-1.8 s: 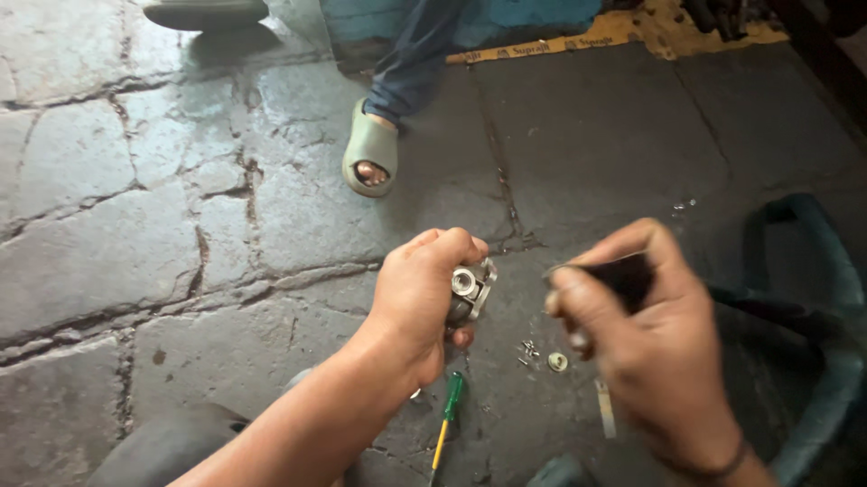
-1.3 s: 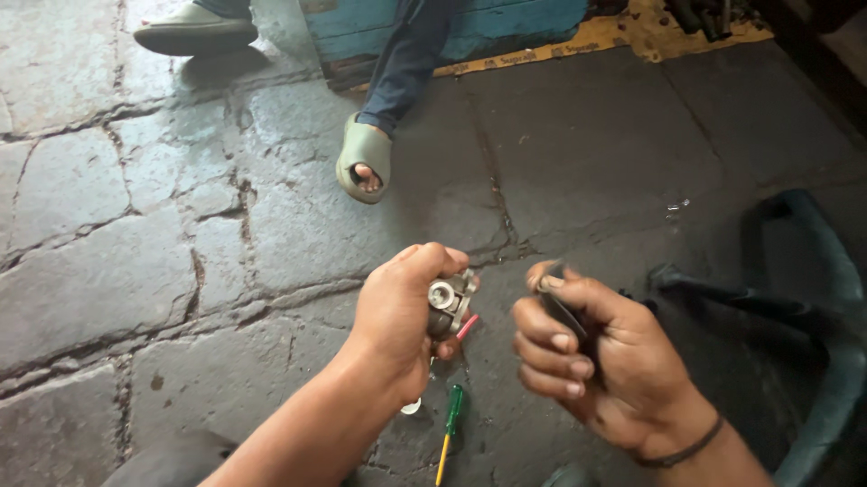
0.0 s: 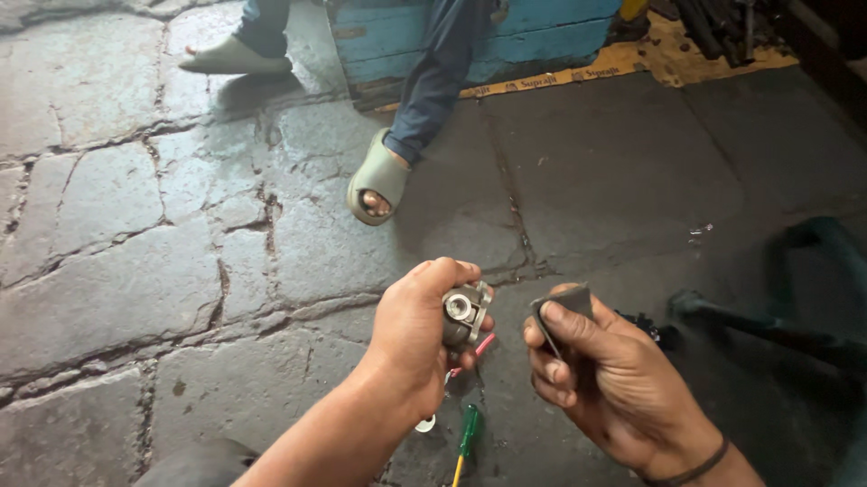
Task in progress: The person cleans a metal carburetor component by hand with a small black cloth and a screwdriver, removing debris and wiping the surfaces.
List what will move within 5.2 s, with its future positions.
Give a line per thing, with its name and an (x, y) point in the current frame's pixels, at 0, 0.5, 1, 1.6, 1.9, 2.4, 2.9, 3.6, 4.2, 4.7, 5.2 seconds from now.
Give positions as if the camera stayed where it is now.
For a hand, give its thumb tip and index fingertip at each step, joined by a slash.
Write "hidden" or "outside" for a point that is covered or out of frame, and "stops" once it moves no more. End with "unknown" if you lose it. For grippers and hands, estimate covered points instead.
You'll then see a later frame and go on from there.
silver metal carburetor housing: (463, 314) (459, 320) (453, 306) (443, 294) (435, 307) (440, 289) (485, 282) (495, 272) (494, 308) (464, 316) (440, 289)
folded dark sandpaper piece: (564, 311) (562, 319) (599, 298) (595, 302) (595, 303) (590, 301) (582, 304) (564, 322) (528, 364) (585, 311) hidden
left hand: (464, 267)/(469, 276) (457, 272)/(476, 275) (420, 249)/(489, 273) (410, 235)/(506, 295) (413, 242)/(491, 298) (421, 253)/(478, 291) (438, 246)/(493, 274) (462, 252)/(480, 288) (465, 262)/(497, 349) (440, 279)/(492, 331) (404, 265)/(464, 292)
right hand: (557, 306)/(556, 318) (550, 313)/(558, 314) (593, 293)/(581, 279) (587, 298)/(578, 282) (583, 298)/(577, 285) (579, 292)/(569, 298) (567, 298)/(561, 290) (545, 320)/(544, 321) (513, 370)/(523, 363) (559, 318)/(559, 310) (641, 326)/(631, 320)

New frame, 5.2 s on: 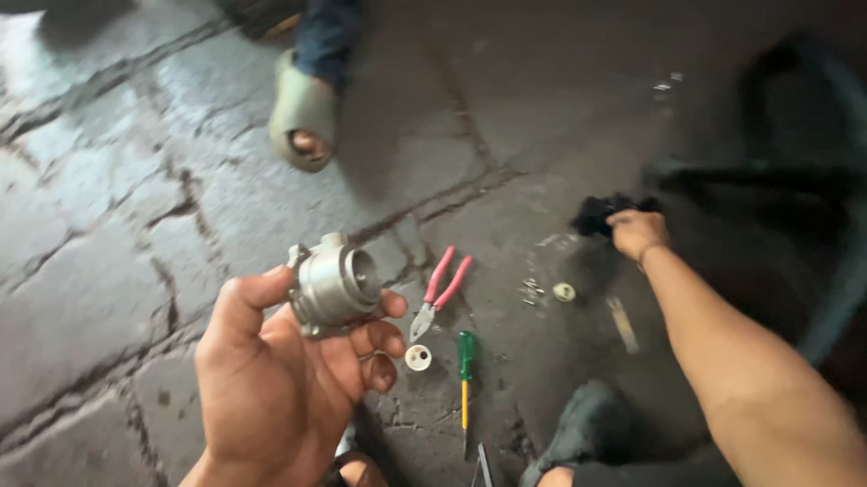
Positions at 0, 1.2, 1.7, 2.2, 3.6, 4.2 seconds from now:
silver metal carburetor housing: (335, 285) hidden hidden (362, 304) (349, 319) (330, 327)
small black cloth: (610, 215) (362, 321) (451, 285) (464, 294) (597, 171) (561, 215)
left hand: (276, 271)/(369, 278) (342, 234)/(396, 261) (387, 271)/(421, 267) (269, 266)/(387, 263) (271, 261)/(390, 281) (273, 279)/(384, 279)
right hand: (617, 223)/(607, 218) (405, 367)/(414, 331) (450, 308)/(470, 270) (479, 341)/(476, 293) (709, 118)/(622, 109) (621, 167)/(553, 163)

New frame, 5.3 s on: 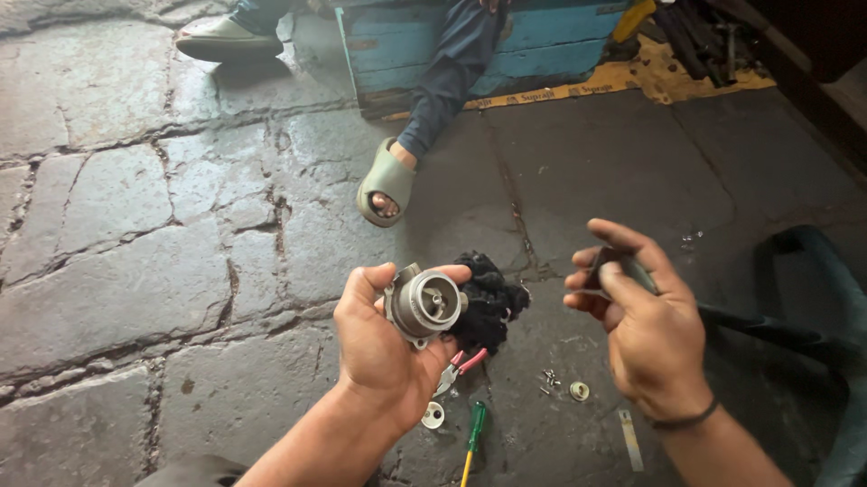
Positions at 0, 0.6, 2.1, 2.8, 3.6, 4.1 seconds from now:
silver metal carburetor housing: (424, 303) (446, 306) (490, 329) (478, 326) (467, 323) (456, 323)
small black cloth: (488, 302) (547, 291) (581, 294) (516, 365) (670, 280) (519, 323)
left hand: (388, 270)/(461, 275) (417, 271)/(467, 286) (464, 287)/(503, 281) (486, 293)/(499, 286) (446, 260)/(506, 304) (426, 270)/(507, 298)
right hand: (601, 267)/(585, 236) (540, 298)/(541, 258) (605, 250)/(567, 248) (495, 383)/(489, 344) (740, 238)/(692, 244) (518, 343)/(523, 277)

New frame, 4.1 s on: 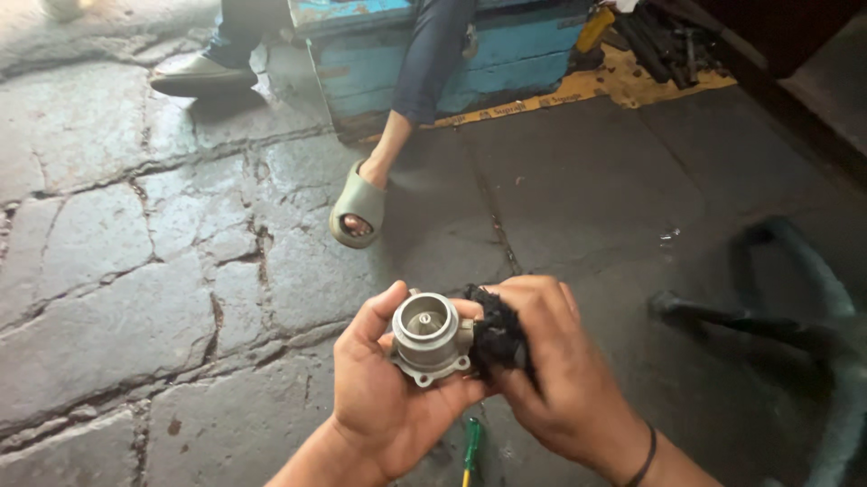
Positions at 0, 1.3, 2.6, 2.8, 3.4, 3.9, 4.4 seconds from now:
silver metal carburetor housing: (431, 337) (379, 302) (310, 273) (374, 299) (432, 332) (463, 350) (417, 308)
small black cloth: (496, 333) (433, 301) (365, 272) (434, 304) (554, 310) (483, 365) (587, 375)
left hand: (401, 287)/(478, 309) (340, 268)/(406, 267) (256, 249)/(311, 234) (333, 259)/(394, 263) (409, 284)/(449, 300) (457, 303)/(454, 334) (388, 260)/(444, 278)
right hand: (497, 353)/(497, 287) (578, 318)/(592, 263) (568, 298)/(532, 271) (486, 344)/(480, 290) (557, 320)/(558, 272) (488, 359)/(496, 344) (595, 321)/(528, 322)

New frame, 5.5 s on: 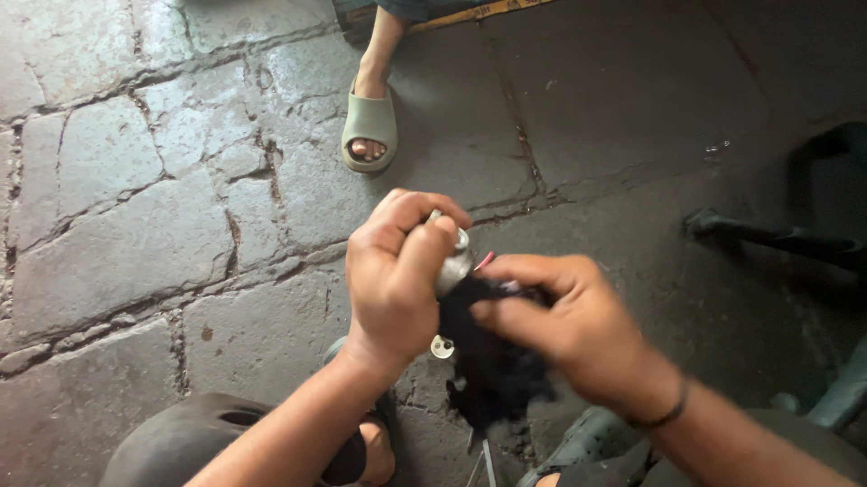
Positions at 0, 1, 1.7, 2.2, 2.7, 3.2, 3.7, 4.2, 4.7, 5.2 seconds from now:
silver metal carburetor housing: (454, 262) (410, 243) (422, 249) (437, 243) (486, 297) (465, 273) (443, 248) (444, 249) (435, 250) (437, 241)
small black cloth: (494, 349) (591, 254) (567, 252) (554, 236) (510, 262) (473, 299) (510, 251) (546, 244) (465, 282) (513, 245)
left hand: (443, 226)/(463, 223) (378, 189)/(447, 208) (392, 192)/(453, 212) (407, 200)/(440, 218) (460, 242)/(495, 259) (441, 220)/(464, 248) (409, 198)/(435, 214) (425, 193)/(454, 218) (413, 207)/(435, 225) (398, 202)/(453, 226)
right hand: (498, 309)/(472, 289) (598, 203)/(551, 211) (584, 209)/(584, 211) (586, 204)/(575, 208) (498, 256)/(524, 248) (475, 322)/(502, 288) (528, 275)/(525, 255) (546, 234)/(548, 197) (469, 328)/(447, 276) (522, 277)/(504, 227)

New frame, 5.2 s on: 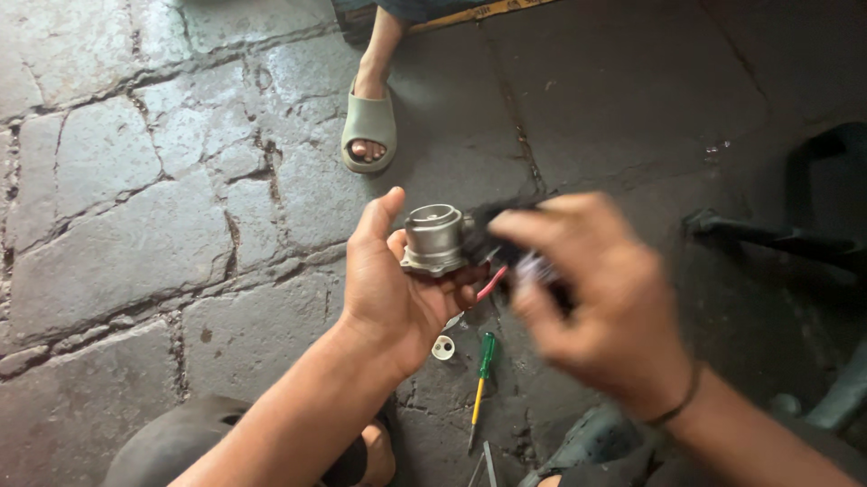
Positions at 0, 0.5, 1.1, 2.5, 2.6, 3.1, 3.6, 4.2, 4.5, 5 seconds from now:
silver metal carburetor housing: (436, 239) (449, 249) (455, 270) (463, 297) (462, 295) (449, 272) (450, 273) (464, 275) stops
folded dark sandpaper piece: hidden hidden hidden hidden hidden (636, 232) (564, 265) (539, 278) (543, 283) (538, 292)
small black cloth: (515, 246) (551, 233) (525, 291) (535, 270) (529, 283) (499, 236) (448, 199) (466, 196) (470, 199) (463, 203)
left hand: (397, 200)/(453, 225) (413, 206)/(472, 236) (433, 218)/(457, 245) (457, 221)/(507, 226) (454, 222)/(511, 227) (436, 212)/(457, 201) (448, 217)/(441, 191) (479, 236)/(468, 204) (480, 242)/(467, 204) (467, 239)/(452, 206)
right hand: (524, 278)/(506, 228) (559, 250)/(542, 220) (510, 290)/(502, 247) (523, 289)/(539, 214) (508, 314)/(526, 234) (606, 240)/(625, 191) (541, 266)/(535, 243) (514, 273)/(525, 264) (503, 280)/(522, 276) (500, 292)/(516, 282)

